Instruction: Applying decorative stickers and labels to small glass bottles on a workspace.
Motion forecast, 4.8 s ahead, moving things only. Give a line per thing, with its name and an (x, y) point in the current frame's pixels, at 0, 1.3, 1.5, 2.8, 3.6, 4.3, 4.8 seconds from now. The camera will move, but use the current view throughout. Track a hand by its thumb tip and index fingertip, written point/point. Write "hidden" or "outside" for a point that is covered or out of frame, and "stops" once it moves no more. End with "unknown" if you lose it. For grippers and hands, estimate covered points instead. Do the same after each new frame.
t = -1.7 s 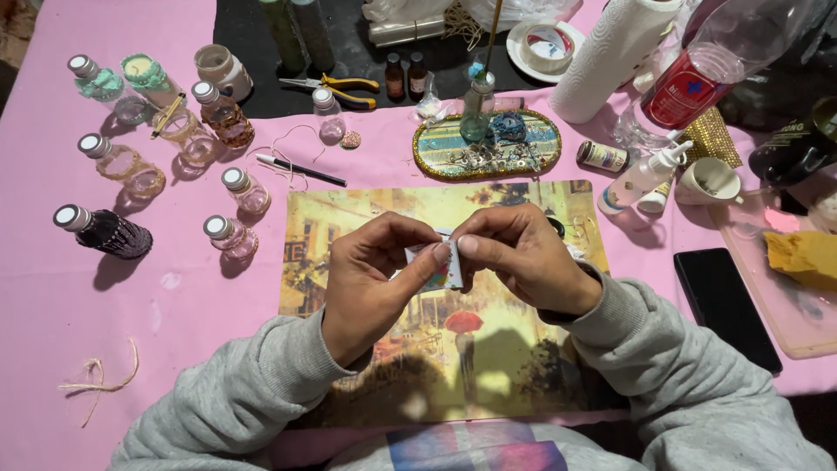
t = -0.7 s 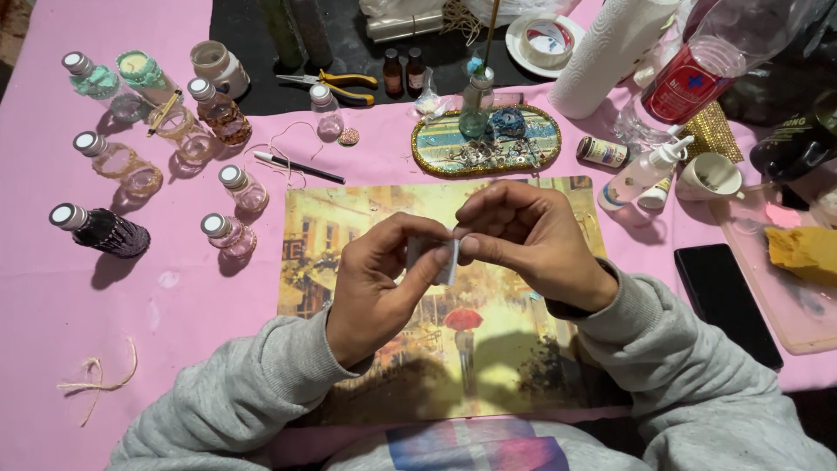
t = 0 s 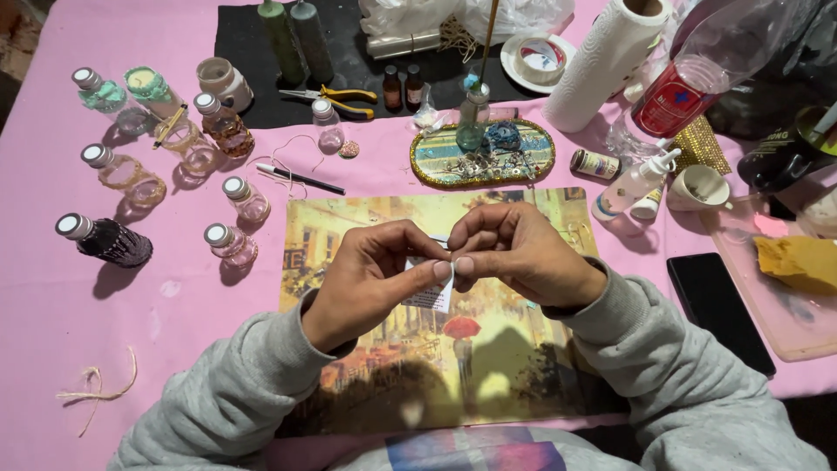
small label sticker with colorful logo: (430, 284) (438, 277) (438, 271) (431, 268) (485, 214) (482, 182) (482, 203)
black beaded glass bottle with silver cap: (110, 242) (110, 242) (110, 242) (110, 242) (110, 242) (172, 201) (420, 245)
left hand: (440, 269)/(443, 259) (449, 274)/(453, 258) (447, 273)/(449, 259) (433, 249)/(422, 241) (116, 221)/(37, 203) (194, 218)/(164, 186) (408, 267)/(423, 213)
right hand: (466, 262)/(456, 245) (464, 271)/(469, 251) (461, 263)/(445, 252) (446, 265)/(452, 256) (511, 241)/(509, 214) (493, 240)/(501, 192) (439, 319)/(483, 198)

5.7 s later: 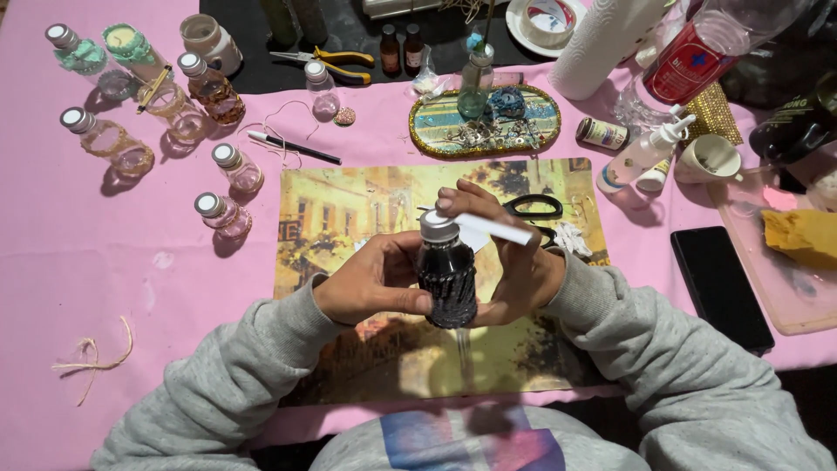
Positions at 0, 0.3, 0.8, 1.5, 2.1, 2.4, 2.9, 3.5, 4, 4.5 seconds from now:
small label sticker with colorful logo: (494, 229) (503, 185) (493, 238) (488, 198) (480, 178) (497, 165) (493, 201) (449, 248) (508, 135) (491, 163)
black beaded glass bottle with silver cap: (447, 275) (451, 262) (446, 259) (443, 250) (443, 244) (426, 225) (430, 230) (424, 223) (424, 221) (401, 228)
left hand: (429, 308)/(457, 257) (430, 293)/(456, 247) (444, 309)/(453, 238) (446, 288)/(437, 236) (440, 277)/(440, 232) (422, 255)/(425, 211) (427, 273)/(428, 213) (425, 267)/(417, 205) (412, 250)/(421, 198) (402, 243)/(430, 206)
right hand: (454, 320)/(512, 224) (447, 314)/(519, 189) (448, 307)/(489, 228) (442, 306)/(491, 201) (449, 305)/(486, 183) (501, 283)/(527, 183) (522, 197)/(501, 197) (465, 243)/(468, 250) (504, 199)/(521, 147) (488, 208)/(505, 167)

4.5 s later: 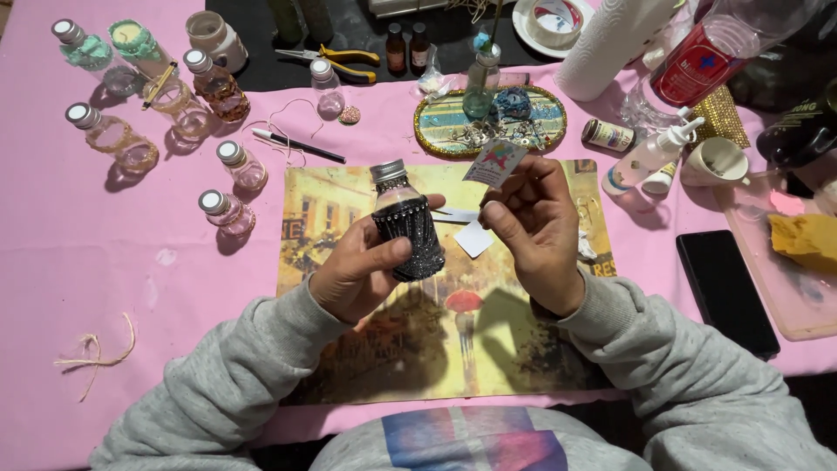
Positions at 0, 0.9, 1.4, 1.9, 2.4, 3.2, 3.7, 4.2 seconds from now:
small label sticker with colorful logo: (496, 162) (503, 174) (473, 251) (448, 261) (450, 259) (447, 253) (440, 255) (441, 260)
black beaded glass bottle with silver cap: (405, 226) (419, 224) (431, 227) (435, 232) stops
left hand: (406, 241)/(433, 205) (391, 233)/(434, 204) (408, 238)/(440, 206) (420, 253)/(439, 210) (422, 256)/(436, 212) (422, 250)/(430, 203) (436, 271)/(436, 209) (431, 265)/(434, 216)
right hand: (493, 207)/(509, 166) (502, 212)/(518, 179) (495, 249)/(497, 233) (467, 256)/(472, 256) (464, 253)/(473, 253) (452, 252)/(478, 238) (448, 257)/(470, 238) (453, 245)/(476, 235)

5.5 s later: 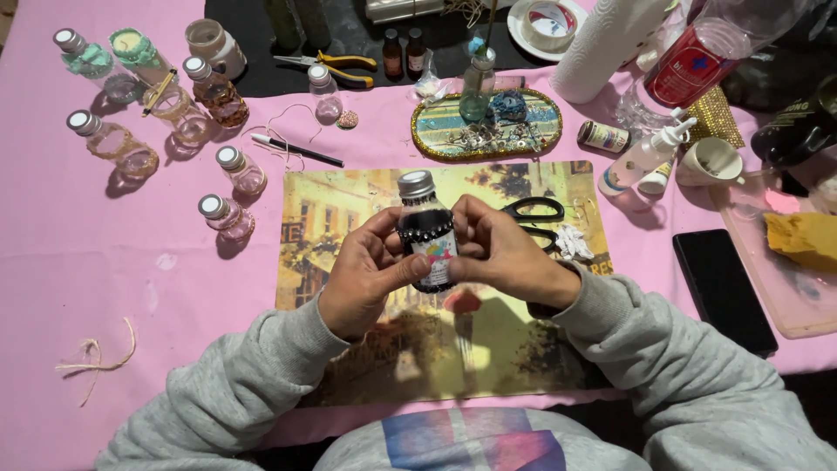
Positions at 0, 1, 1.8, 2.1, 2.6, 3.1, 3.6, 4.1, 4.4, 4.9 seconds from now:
black beaded glass bottle with silver cap: (428, 235) (401, 236) (409, 239) (409, 240) (409, 240) (410, 241) (414, 249) (415, 244) (408, 235) (407, 233)
left hand: (426, 264)/(431, 219) (425, 277)/(401, 220) (434, 283)/(411, 215) (437, 289)/(411, 218) (440, 289)/(409, 218) (436, 288)/(419, 223) (448, 298)/(400, 233) (445, 291)/(405, 227) (434, 285)/(406, 209) (432, 281)/(404, 203)
right hand: (448, 266)/(468, 236) (443, 336)/(416, 248) (488, 353)/(470, 258) (473, 327)/(452, 245) (453, 327)/(434, 257) (452, 274)/(468, 208) (446, 272)/(451, 221) (452, 270)/(456, 220) (452, 325)/(432, 245) (451, 329)/(421, 257)

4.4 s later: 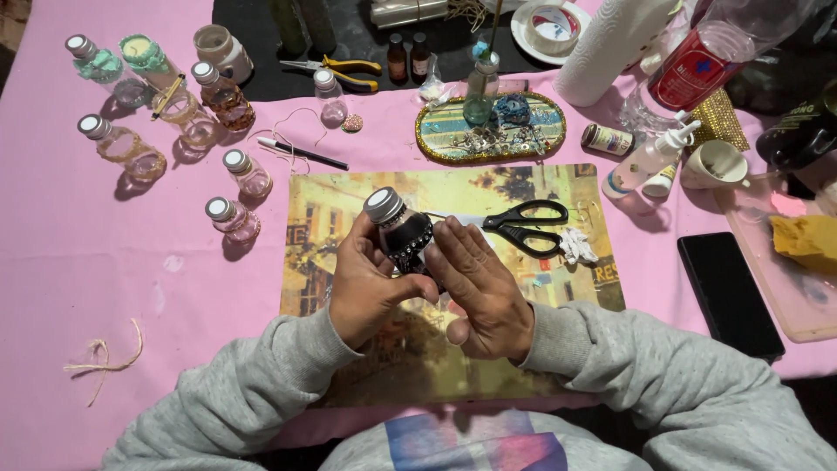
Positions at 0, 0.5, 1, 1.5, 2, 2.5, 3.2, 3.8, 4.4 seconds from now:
black beaded glass bottle with silver cap: (408, 238) (407, 237) (404, 234) (416, 245) (427, 249) (431, 251) (424, 250) (418, 242) (429, 254)
left hand: (434, 288)/(406, 212) (431, 284)/(404, 207) (423, 283)/(400, 207) (427, 299)/(419, 214) (402, 272)/(436, 219) (401, 254)/(443, 241) (405, 276)/(431, 220) (398, 263)/(423, 217) (453, 289)/(416, 228)
right hand: (452, 329)/(432, 249) (451, 333)/(421, 261) (446, 344)/(414, 268) (465, 342)/(420, 277) (505, 326)/(484, 247) (525, 370)/(493, 304) (500, 339)/(479, 256) (497, 342)/(458, 274) (448, 256)/(452, 202)

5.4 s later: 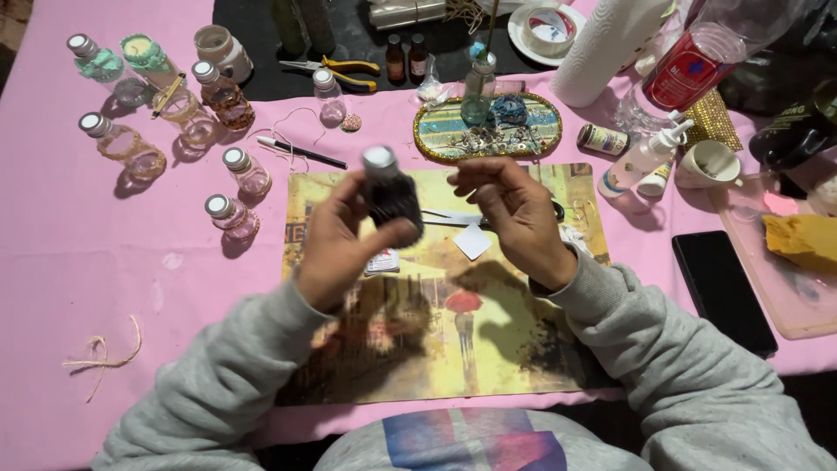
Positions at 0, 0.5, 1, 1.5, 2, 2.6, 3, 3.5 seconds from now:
black beaded glass bottle with silver cap: (391, 200) (277, 141) (61, 147) (98, 180) (102, 190) stops
clear glass bottle with beige bands and silver cap: (126, 147) (126, 147) (126, 147) (126, 147) (126, 147) (91, 126) (317, 198) (393, 211)
left hand: (412, 233)/(394, 176) (240, 146)/(301, 109) (110, 161)/(58, 144) (131, 187)/(83, 175) (115, 160)/outside (83, 114)/(48, 104) (276, 161)/(297, 152) (356, 164)/(389, 164)
right hand: (476, 193)/(463, 164) (434, 226)/(430, 203) (427, 235)/(422, 213) (426, 238)/(420, 216) (427, 238)/(420, 216) (431, 235)/(424, 212) (435, 259)/(421, 219) (447, 227)/(441, 208)

